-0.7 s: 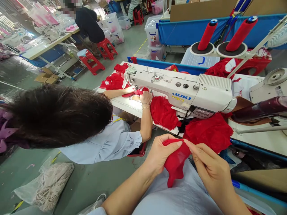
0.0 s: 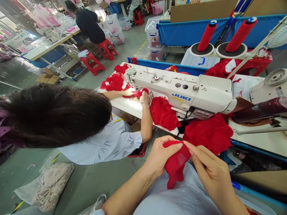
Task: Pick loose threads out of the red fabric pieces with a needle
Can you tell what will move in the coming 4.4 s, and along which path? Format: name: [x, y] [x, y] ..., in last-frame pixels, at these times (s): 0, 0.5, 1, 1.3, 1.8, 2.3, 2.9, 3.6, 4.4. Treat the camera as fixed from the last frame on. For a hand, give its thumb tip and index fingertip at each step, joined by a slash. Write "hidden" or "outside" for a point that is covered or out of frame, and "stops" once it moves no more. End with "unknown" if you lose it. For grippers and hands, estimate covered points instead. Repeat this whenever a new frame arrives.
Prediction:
red fabric piece: [177, 162] [175, 161] [180, 162] [187, 146] [192, 145] [196, 147] [196, 151] [199, 153] [199, 157]
needle: [183, 142] [182, 141] [192, 146] [202, 136] [213, 134] [218, 138] [221, 143] [230, 144] [227, 144]
left hand: [186, 144]/[180, 146] [186, 143]/[179, 147] [193, 148]/[185, 148] [189, 145]/[184, 138] [186, 133]/[185, 139] [187, 132]/[191, 139] [189, 137]/[190, 142] [195, 151]/[192, 136] [206, 148]/[196, 145]
right hand: [194, 153]/[182, 140] [194, 154]/[182, 141] [191, 149]/[186, 140] [202, 138]/[198, 138] [209, 140]/[202, 137] [210, 143]/[203, 142] [209, 147]/[204, 145] [217, 148]/[208, 144] [227, 151]/[220, 138]

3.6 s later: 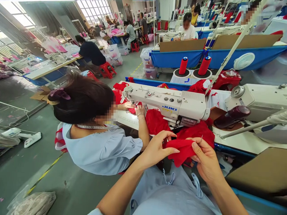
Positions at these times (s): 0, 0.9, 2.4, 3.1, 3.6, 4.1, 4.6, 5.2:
red fabric piece: [182, 150] [182, 152] [172, 152] [172, 153] [172, 151] [171, 151] stops
needle: [201, 139] [199, 139] [191, 138] [188, 136] [186, 136] [186, 136] [177, 136] [176, 137]
left hand: [180, 149]/[177, 137] [184, 142]/[179, 143] [181, 142]/[178, 142] [182, 144]/[177, 143] [177, 138]/[176, 138] [181, 142]/[177, 142] [178, 137]/[174, 138] [178, 139]/[176, 141]
right hand: [192, 143]/[189, 142] [199, 145]/[195, 136] [185, 142]/[185, 150] [183, 140]/[183, 149] [184, 141]/[181, 143] [181, 140]/[181, 146] [190, 150]/[177, 137] [188, 150]/[176, 137]

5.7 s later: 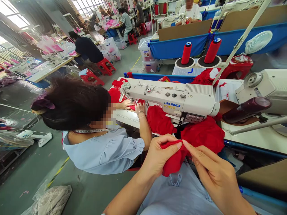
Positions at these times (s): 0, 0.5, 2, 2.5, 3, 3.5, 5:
red fabric piece: [175, 159] [175, 158] [175, 164] [173, 164] [173, 163] [176, 166] [171, 162]
needle: [182, 140] [182, 140] [184, 147] [182, 146] [182, 146] [195, 144] [178, 143]
left hand: [183, 144]/[181, 146] [183, 143]/[182, 145] [185, 149]/[182, 152] [183, 148]/[178, 148] [183, 149]/[181, 150] [182, 151]/[179, 149] [180, 146]/[178, 146]
right hand: [195, 156]/[182, 141] [193, 155]/[181, 140] [190, 157]/[183, 146] [187, 158]/[181, 146] [193, 161]/[182, 145] [195, 148]/[188, 138] [193, 156]/[179, 143]

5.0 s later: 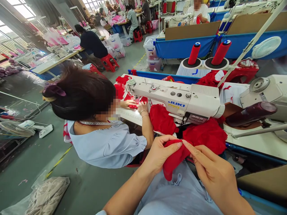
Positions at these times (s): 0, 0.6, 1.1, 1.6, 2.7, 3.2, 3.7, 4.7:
needle: [182, 140] [182, 140] [187, 145] [184, 141] [183, 141] [182, 140] [182, 140] [184, 143]
right hand: [197, 154]/[183, 141] [193, 154]/[182, 141] [191, 151]/[184, 142] [195, 156]/[183, 142] [193, 154]/[182, 141] [194, 155]/[183, 142] [192, 155]/[182, 141] [195, 157]/[183, 144]

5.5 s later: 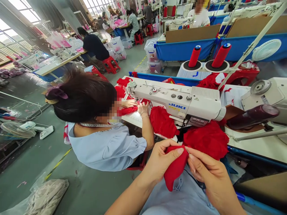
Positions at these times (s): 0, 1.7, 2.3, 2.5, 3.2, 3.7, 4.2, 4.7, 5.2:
red fabric piece: [176, 165] [180, 162] [179, 159] [178, 158] [182, 153] [180, 152] [181, 151] [180, 151] [188, 155]
needle: [187, 150] hidden [193, 142] [192, 142] [194, 146] [197, 144] [200, 143] [203, 141] [202, 144]
left hand: [185, 149]/[182, 152] [186, 147]/[183, 149] [183, 144]/[185, 146] [179, 141]/[184, 144] [184, 143]/[188, 144] [180, 137]/[178, 140] [175, 135]/[172, 139] [165, 132]/[164, 132] [182, 138]/[182, 145]
right hand: [190, 156]/[184, 148] [200, 150]/[186, 142] [192, 145]/[184, 141] [190, 147]/[185, 149] [185, 150]/[189, 160] [187, 152]/[191, 164] [190, 146]/[189, 141] [193, 144]/[188, 143] [191, 148]/[186, 145]

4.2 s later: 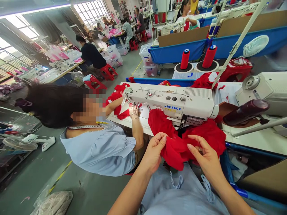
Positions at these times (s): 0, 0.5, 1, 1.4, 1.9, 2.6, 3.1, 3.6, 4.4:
red fabric piece: [178, 151] [177, 152] [184, 154] [181, 156] [182, 155] [184, 157] [181, 152] [184, 154] [191, 150]
needle: [195, 142] [198, 140] [196, 143] [195, 142] [194, 142] [200, 143] [203, 140] [205, 138] hidden
left hand: [170, 136]/[169, 140] [161, 134]/[161, 135] [177, 139]/[177, 146] [176, 137]/[175, 145] [181, 143]/[180, 139] [174, 141]/[177, 141] [183, 149]/[176, 139] [172, 137]/[170, 142] [192, 155]/[190, 155]
right hand: [187, 146]/[186, 141] [187, 144]/[184, 143] [186, 147]/[182, 145] [186, 147]/[183, 147] [189, 145]/[186, 147] [193, 148]/[188, 149] [186, 152]/[183, 151] [196, 140]/[195, 147] [196, 133]/[196, 140]

